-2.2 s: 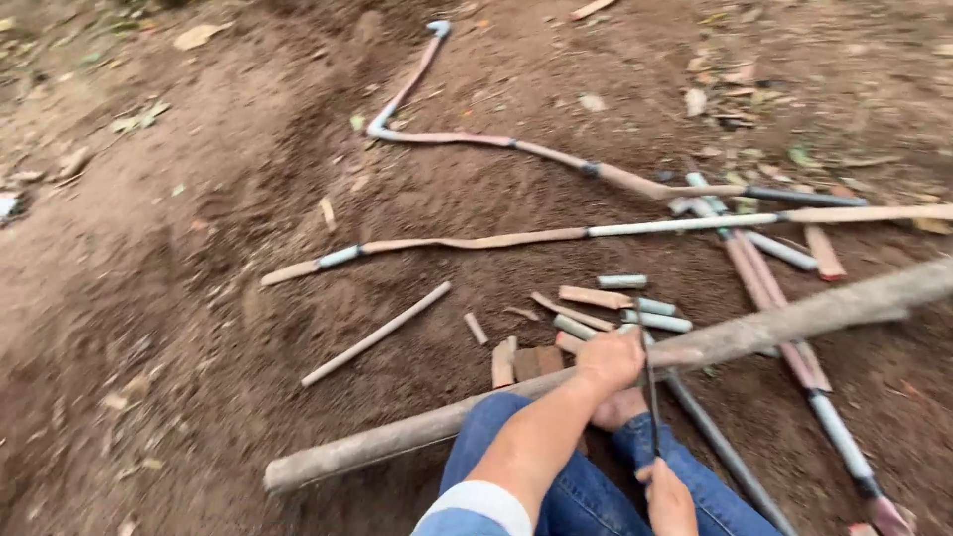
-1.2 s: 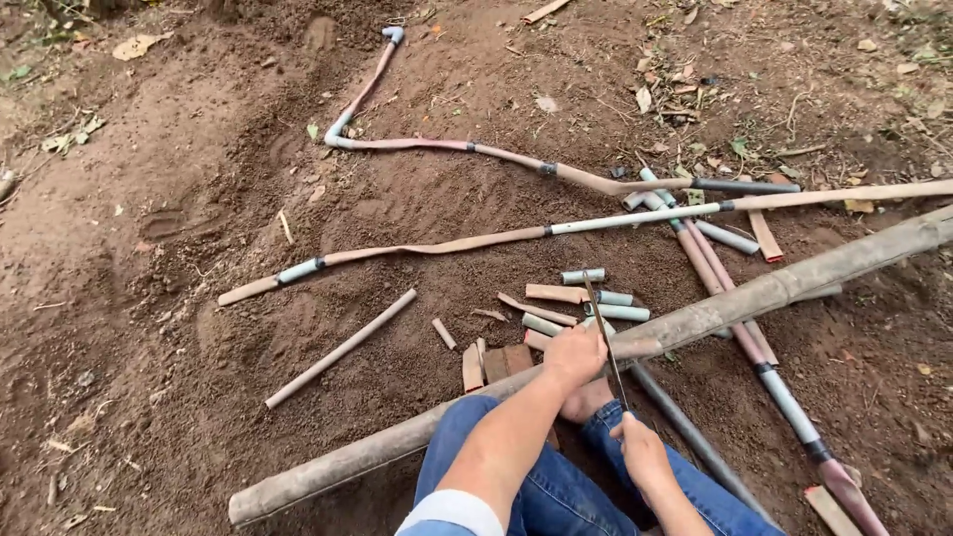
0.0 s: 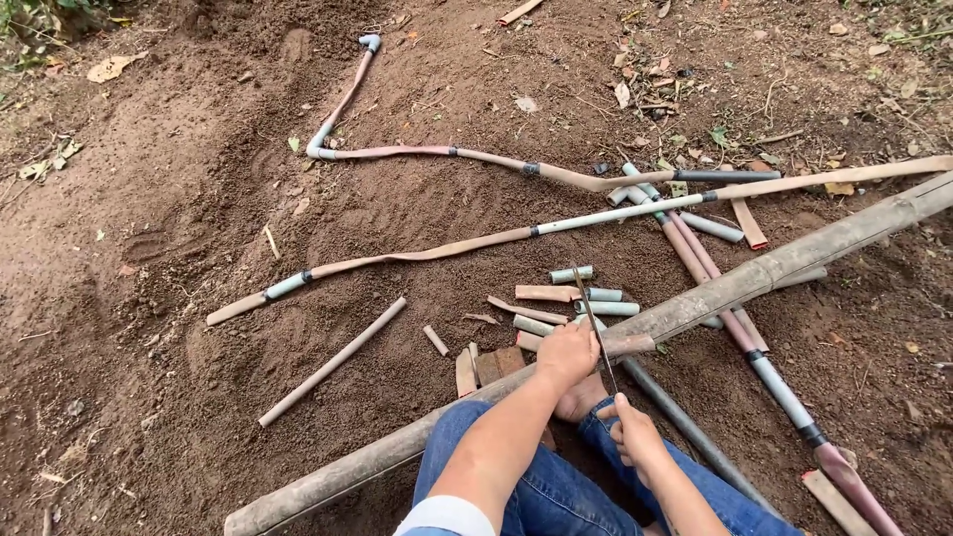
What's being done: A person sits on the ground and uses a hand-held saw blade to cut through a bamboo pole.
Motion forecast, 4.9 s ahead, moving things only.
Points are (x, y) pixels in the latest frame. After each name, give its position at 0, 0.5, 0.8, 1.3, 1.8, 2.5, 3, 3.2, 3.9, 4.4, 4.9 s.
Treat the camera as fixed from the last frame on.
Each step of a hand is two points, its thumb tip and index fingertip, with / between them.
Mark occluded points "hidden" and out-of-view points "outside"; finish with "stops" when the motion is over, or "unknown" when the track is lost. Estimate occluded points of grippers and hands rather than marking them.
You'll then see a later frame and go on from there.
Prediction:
hand saw with thin dark blade: (599, 339) (596, 337) (608, 388) (602, 341) (601, 350) (601, 346) (611, 389) (607, 363) (620, 393) (597, 343) (607, 344)
right hand: (620, 395)/(597, 418) (622, 392)/(597, 416) (633, 452)/(611, 477) (623, 402)/(603, 428) (625, 411)/(606, 436) (623, 404)/(606, 432) (635, 463)/(613, 483) (627, 430)/(608, 453) (644, 469)/(624, 486) (611, 403)/(595, 421) (622, 396)/(596, 420)

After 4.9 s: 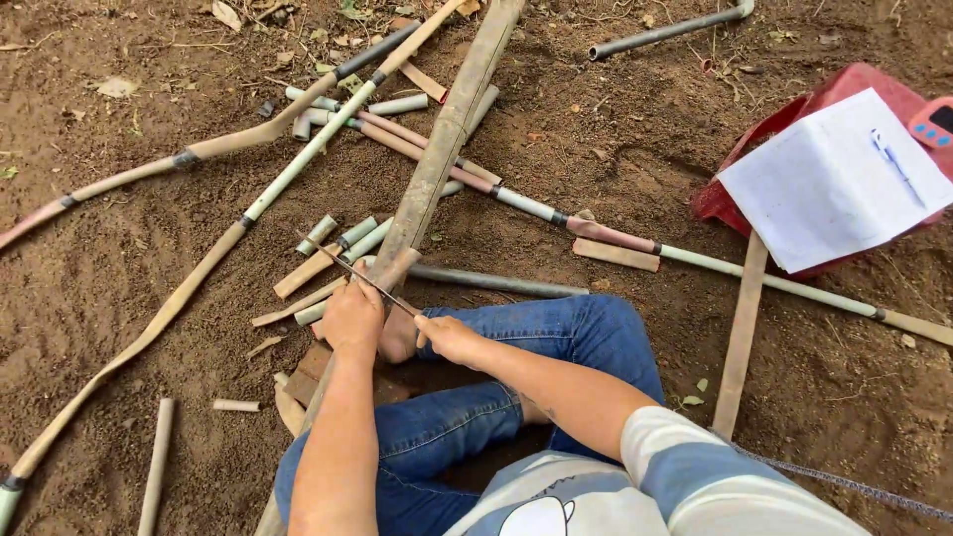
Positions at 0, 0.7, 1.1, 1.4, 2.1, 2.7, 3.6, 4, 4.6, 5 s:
hand saw with thin dark blade: (375, 286) (404, 324) (398, 310) (394, 313) (377, 306) (393, 318) (389, 316) (389, 315) (347, 294) (355, 297)
short pinkish pipe piece: (387, 280) (376, 286) (372, 288) (368, 289) (371, 293) (367, 296) (367, 290) (373, 288) stops
left hand: (363, 283)/(357, 295) (351, 298)/(351, 308) (350, 300)/(354, 310) (342, 296)/(348, 308) (343, 295)/(350, 317) (340, 297)/(347, 311) (340, 295)/(345, 307) (350, 298)/(351, 306) (357, 297)/(359, 307) (349, 295)/(350, 303)
right hand: (418, 317)/(418, 349) (446, 352)/(450, 384) (457, 345)/(459, 377) (453, 342)/(457, 375) (433, 332)/(440, 363) (452, 348)/(452, 379) (471, 377)/(447, 337) (473, 375)/(447, 340) (423, 342)/(400, 311) (433, 357)/(411, 318)

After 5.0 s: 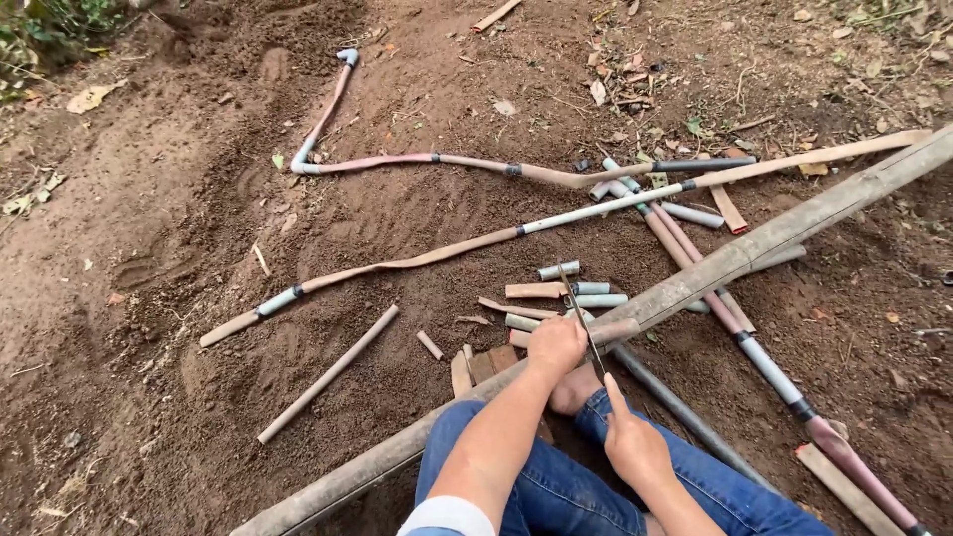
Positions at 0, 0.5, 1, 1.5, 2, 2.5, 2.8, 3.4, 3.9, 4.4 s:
hand saw with thin dark blade: (585, 328) (587, 328) (586, 330) (601, 371) (581, 342) (625, 364) (607, 350) (588, 335) (583, 329) (587, 347)
short pinkish pipe piece: (600, 333) (602, 333) (601, 333) (598, 330) (584, 326) (588, 317) (593, 327) (595, 328) (598, 332) (590, 328)
right hand: (611, 421)/(615, 376) (605, 424)/(614, 378) (605, 425)/(613, 378) (633, 485)/(636, 433) (611, 430)/(612, 387) (653, 466)/(655, 426) (637, 446)/(638, 409) (625, 425)/(622, 389) (621, 418)/(616, 382) (616, 450)/(618, 400)

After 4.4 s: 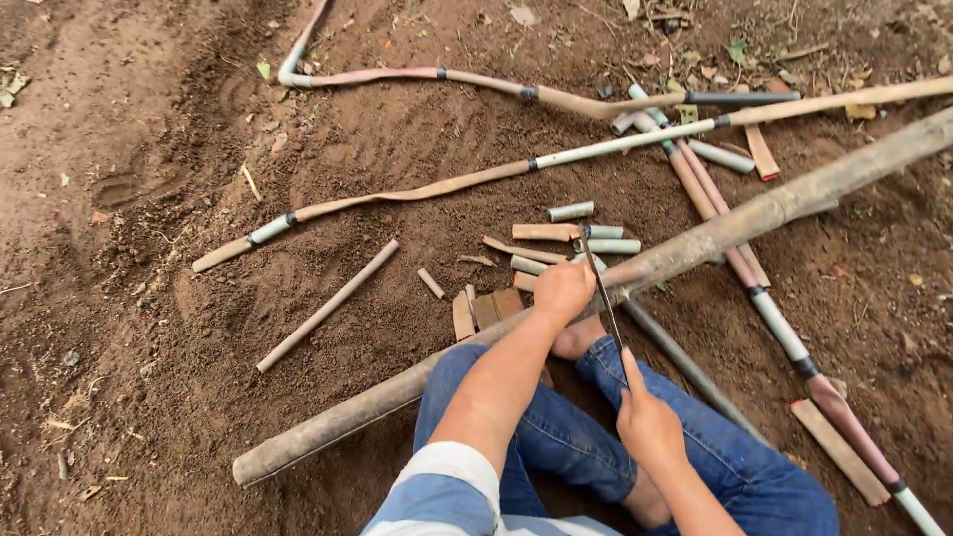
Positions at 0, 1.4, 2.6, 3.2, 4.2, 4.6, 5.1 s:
left hand: (587, 270)/(579, 275) (584, 281)/(575, 287) (585, 277)/(576, 280) (586, 281)/(576, 289) stops
right hand: (624, 399)/(631, 351) (621, 405)/(626, 359) (620, 399)/(627, 354) (622, 403)/(630, 361) (616, 377)/(622, 333) (616, 372)/(621, 328) (626, 410)/(633, 368)

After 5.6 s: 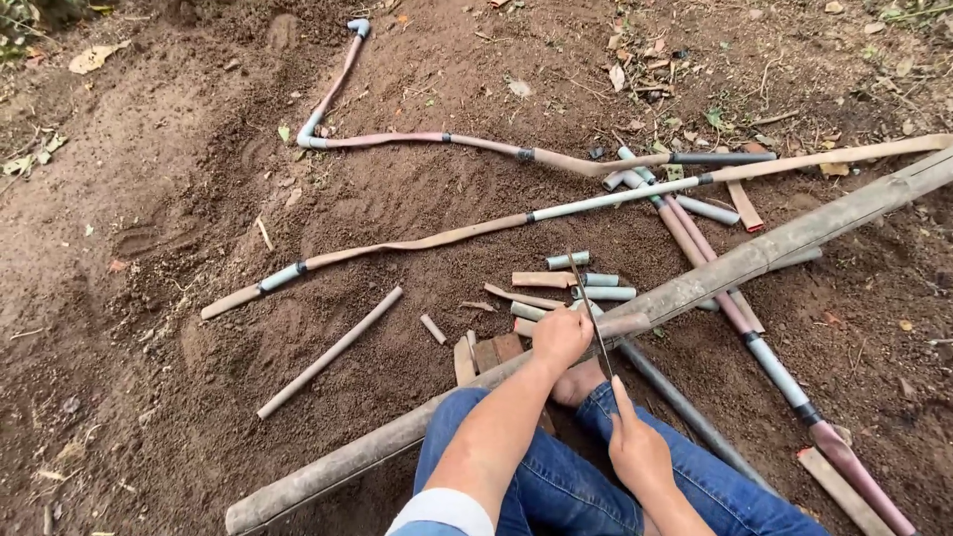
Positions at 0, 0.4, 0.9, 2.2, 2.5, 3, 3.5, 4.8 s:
hand saw with thin dark blade: (593, 320) (592, 331) (593, 342) (597, 348) (604, 362) (600, 356) (598, 355) (593, 335)
right hand: (614, 423)/(619, 378) (614, 423)/(621, 382) (616, 406)/(612, 386) (621, 416)/(612, 394) (632, 437)/(622, 417) (633, 437)/(624, 415) (627, 436)/(620, 414) (621, 402)/(613, 383)

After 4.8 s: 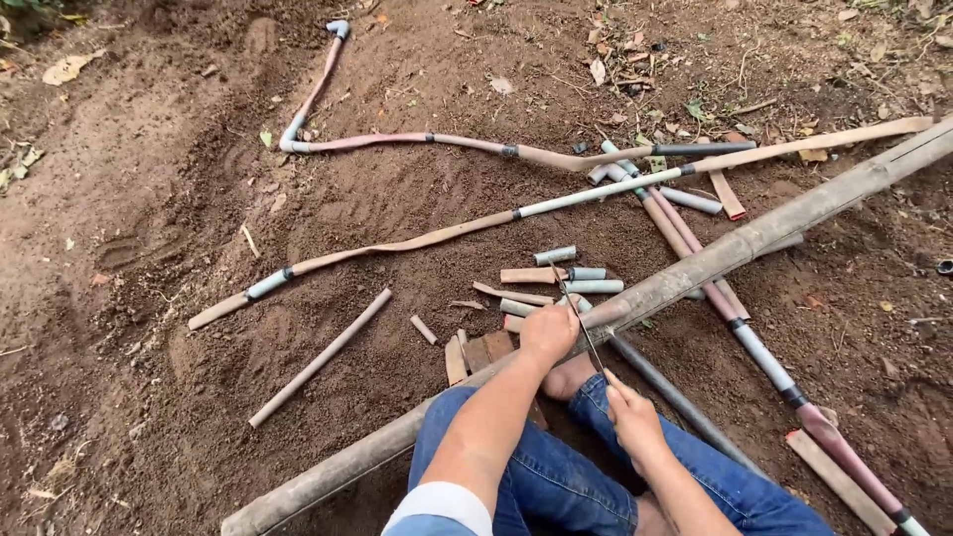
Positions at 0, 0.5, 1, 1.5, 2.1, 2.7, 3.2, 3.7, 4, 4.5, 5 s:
hand saw with thin dark blade: (582, 328) (589, 341) (578, 326) (580, 334) (584, 346) (586, 347) (585, 345) (584, 344) (586, 355) (585, 344) (572, 313)
right hand: (612, 392)/(603, 375) (620, 410)/(610, 391) (611, 397)/(602, 379) (612, 406)/(601, 387) (615, 410)/(605, 394) (614, 414)/(604, 398) (613, 416)/(604, 398) (611, 413)/(601, 395) (606, 428)/(602, 405) (613, 411)/(602, 394) (594, 371)/(587, 358)

